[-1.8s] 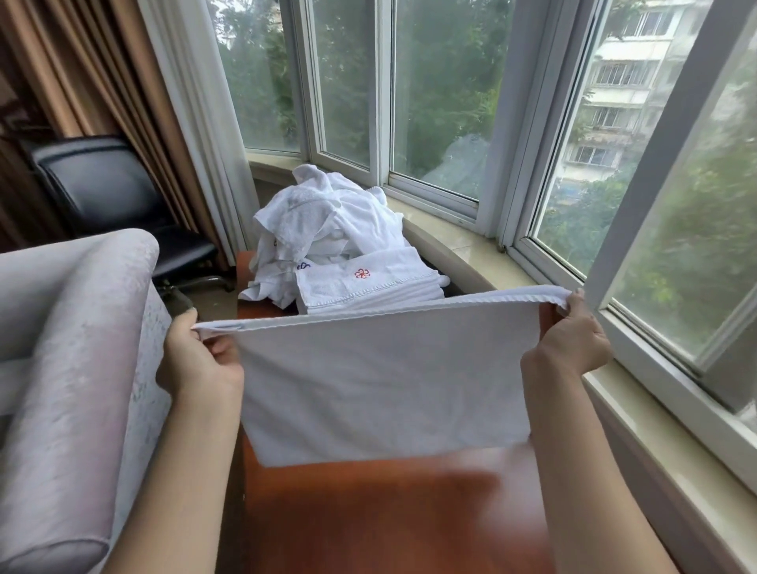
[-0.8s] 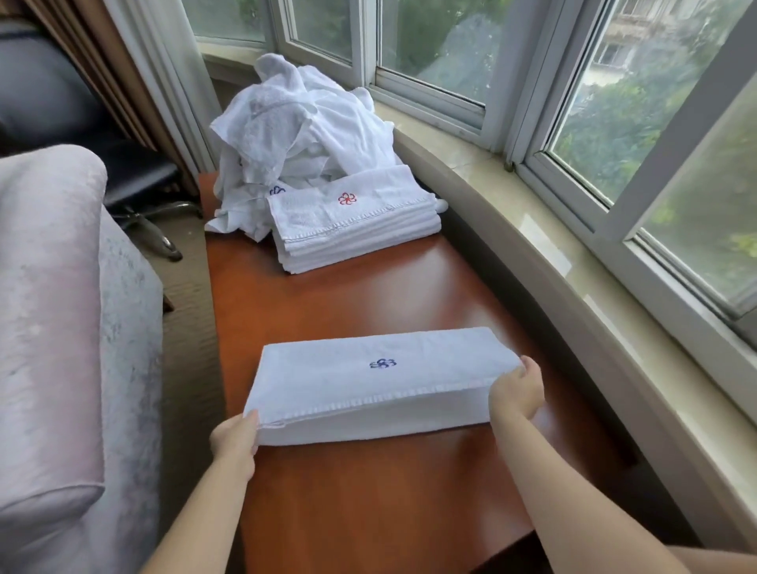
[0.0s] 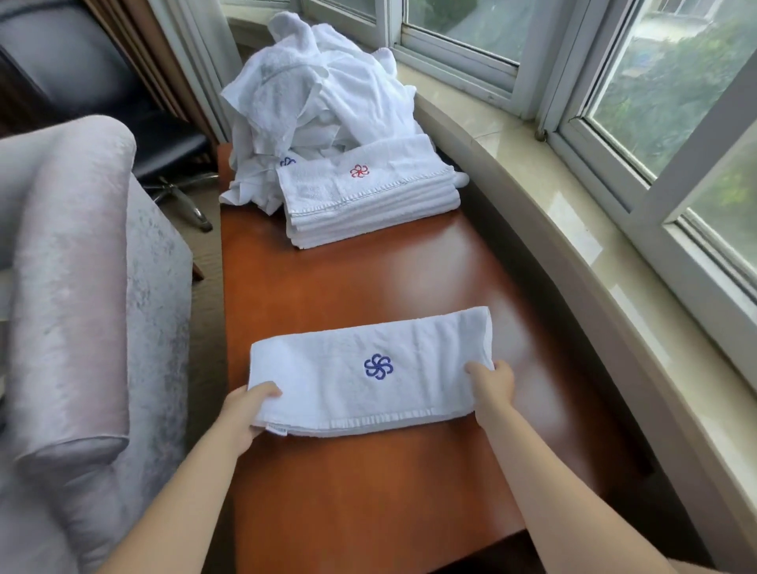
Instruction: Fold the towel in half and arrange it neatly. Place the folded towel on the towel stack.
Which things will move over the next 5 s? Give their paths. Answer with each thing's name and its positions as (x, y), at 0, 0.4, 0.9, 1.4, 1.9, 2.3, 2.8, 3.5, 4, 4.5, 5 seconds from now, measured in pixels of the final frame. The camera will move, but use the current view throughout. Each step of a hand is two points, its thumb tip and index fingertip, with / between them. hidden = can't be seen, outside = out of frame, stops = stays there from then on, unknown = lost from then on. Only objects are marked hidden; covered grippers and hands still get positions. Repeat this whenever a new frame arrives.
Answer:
white towel with blue flower: (374, 372) (277, 394) (82, 427) (156, 290) (188, 159) (216, 113) (251, 120) (299, 83) (362, 166) (350, 169) (344, 161)
left hand: (280, 396)/(278, 391) (209, 382)/(221, 352) (75, 361)/(91, 328) (146, 235)/(171, 201) (212, 124)/(216, 106) (253, 80)/(254, 60) (301, 73)/(313, 60) (374, 32)/(397, 32) (378, 152)/(402, 158) (352, 163)/(374, 170) (328, 169)/(359, 178)
right hand: (472, 370)/(478, 370) (370, 348)/(372, 344) (225, 379)/(241, 381) (284, 268)/(281, 266) (289, 161)/(285, 156) (297, 119)/(294, 112) (297, 127)/(307, 122) (283, 92)/(279, 70) (316, 180)/(324, 201) (302, 186)/(305, 213) (307, 173)/(328, 187)

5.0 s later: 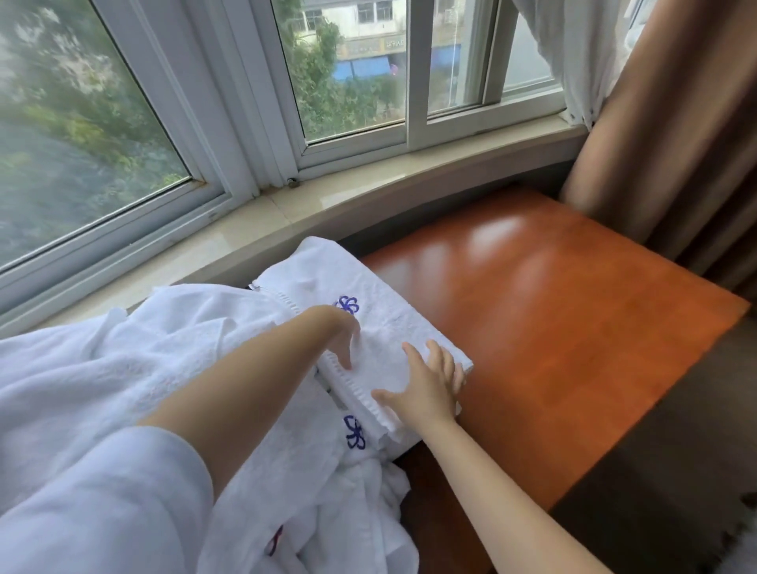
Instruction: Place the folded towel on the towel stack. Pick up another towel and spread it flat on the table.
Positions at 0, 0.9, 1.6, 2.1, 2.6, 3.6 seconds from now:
white towel with blue flower: (361, 322) (427, 361) stops
white towel with purple flower: (242, 414) (242, 414) (134, 533) outside (149, 558) (319, 471)
left hand: (350, 365)/(352, 330) (279, 307)/(290, 305) (64, 439)/(43, 391) outside outside (281, 373)/(316, 263)
right hand: (374, 385)/(406, 336) (352, 364)/(360, 342) (181, 439)/(209, 422) (325, 439)/(326, 419) (186, 478)/(219, 391) (307, 352)/(317, 342)

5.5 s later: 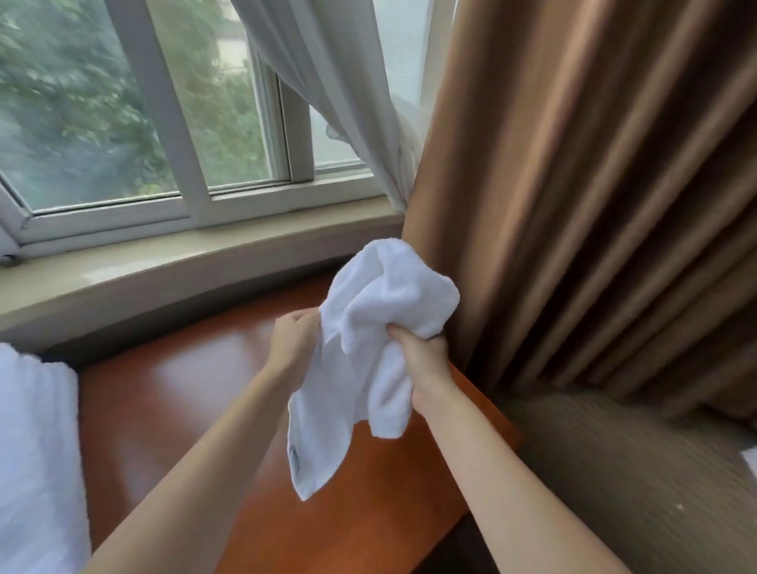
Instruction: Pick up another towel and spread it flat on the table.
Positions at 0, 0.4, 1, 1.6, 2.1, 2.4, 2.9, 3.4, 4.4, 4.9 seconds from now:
white towel with purple flower: (361, 343) (433, 328) (443, 316) (440, 317) (426, 346) (328, 375) (320, 371) (375, 356) (410, 327) (429, 342)
left hand: (321, 326)/(317, 338) (395, 317)/(414, 321) (406, 307)/(415, 315) (418, 312)/(422, 316) (412, 366)/(408, 368) (340, 420)/(357, 432) (387, 443)/(367, 484) (429, 399)/(431, 410) (521, 370)/(455, 404) (516, 441)/(502, 439)
right hand: (385, 327)/(394, 322) (450, 300)/(452, 302) (450, 286)/(443, 293) (439, 285)/(424, 278) (368, 252)/(355, 250) (338, 338)/(323, 328) (399, 380)/(393, 373) (422, 353)/(400, 349) (424, 301)/(399, 313) (470, 330)/(468, 332)

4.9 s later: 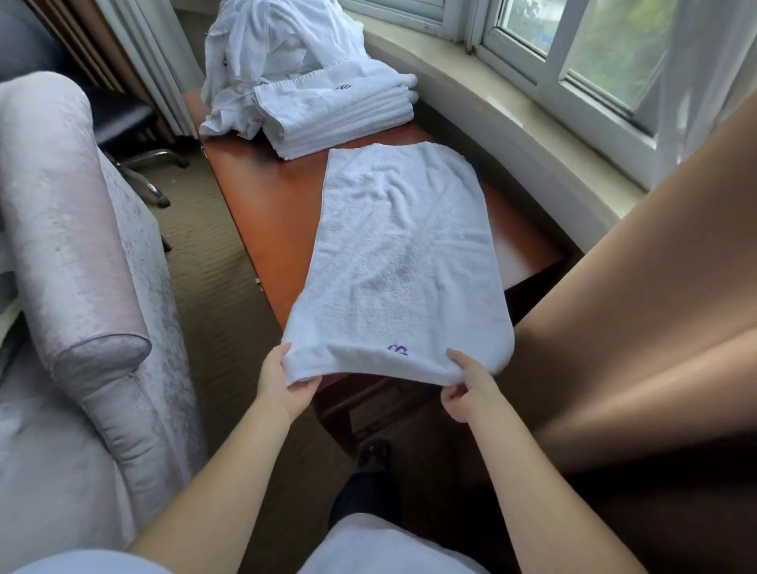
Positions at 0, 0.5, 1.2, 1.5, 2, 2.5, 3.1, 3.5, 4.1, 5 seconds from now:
white towel with purple flower: (402, 266) (400, 252) (401, 241) (403, 276) (396, 265) (394, 251) (400, 245) (400, 277) (369, 237) (367, 244)
left hand: (297, 345)/(307, 340) (313, 324)/(316, 320) (367, 322)/(359, 317) (374, 385)/(356, 385) (338, 276)/(327, 258) (336, 245)/(322, 250) (295, 192)/(302, 196) (187, 192)/(208, 200) (234, 158)/(238, 161) (332, 226)/(331, 217)
right hand: (443, 350)/(450, 362) (461, 304)/(451, 307) (452, 320)/(457, 319) unknown

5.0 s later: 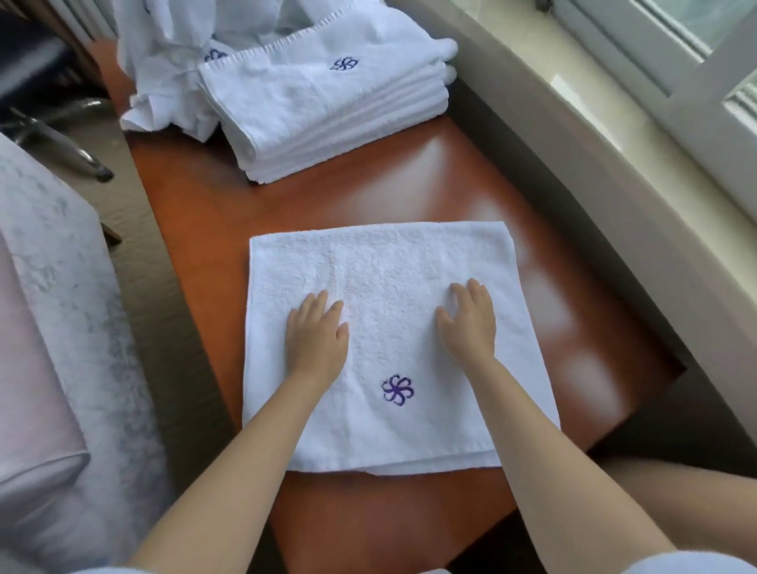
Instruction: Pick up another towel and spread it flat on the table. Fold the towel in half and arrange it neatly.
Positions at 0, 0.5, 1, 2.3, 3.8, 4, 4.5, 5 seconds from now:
white towel with purple flower: (390, 343) (398, 364) (404, 387) (405, 405) (408, 454) (422, 512) (433, 561) (390, 383)
left hand: (340, 319)/(335, 295) (281, 417)/(253, 406) (273, 470)/(263, 477) (260, 508)/(262, 499) (251, 432)/(250, 434) (190, 485)/(198, 452) (145, 523)/(171, 560) (261, 385)/(239, 382)
right hand: (443, 307)/(452, 288) (550, 419)/(554, 407) (557, 444)/(549, 434) (574, 485)/(560, 465) (561, 420)/(557, 437) (642, 452)/(612, 429) (689, 452)/(651, 438) (509, 360)/(541, 367)

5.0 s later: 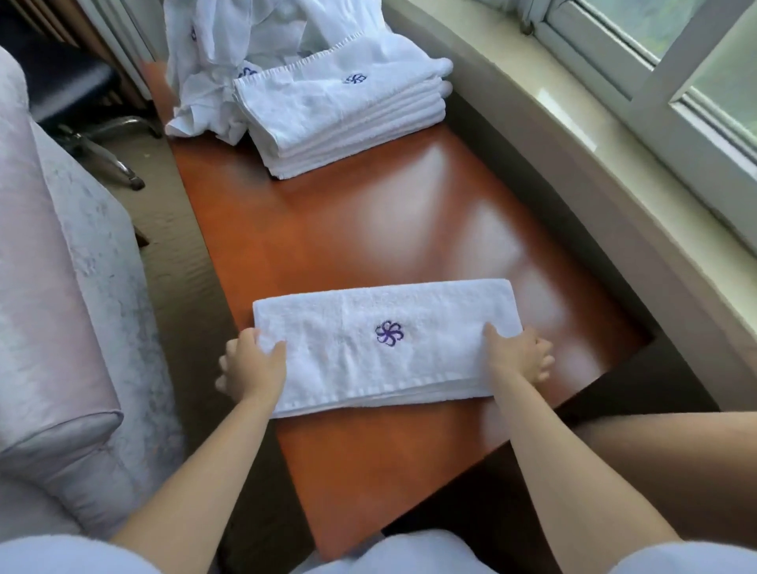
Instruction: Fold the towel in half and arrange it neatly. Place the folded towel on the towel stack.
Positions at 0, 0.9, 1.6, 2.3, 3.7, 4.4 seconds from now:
white towel with purple flower: (388, 343) (384, 350) (348, 477) (181, 308) (244, 4) outside
left hand: (278, 341)/(259, 339) (268, 370)/(258, 378) (220, 451)/(221, 430) (92, 247)/(97, 229) outside outside
right hand: (494, 326)/(524, 334) (510, 368)/(531, 364) (459, 410)/(460, 387) (272, 256)/(282, 251) outside outside

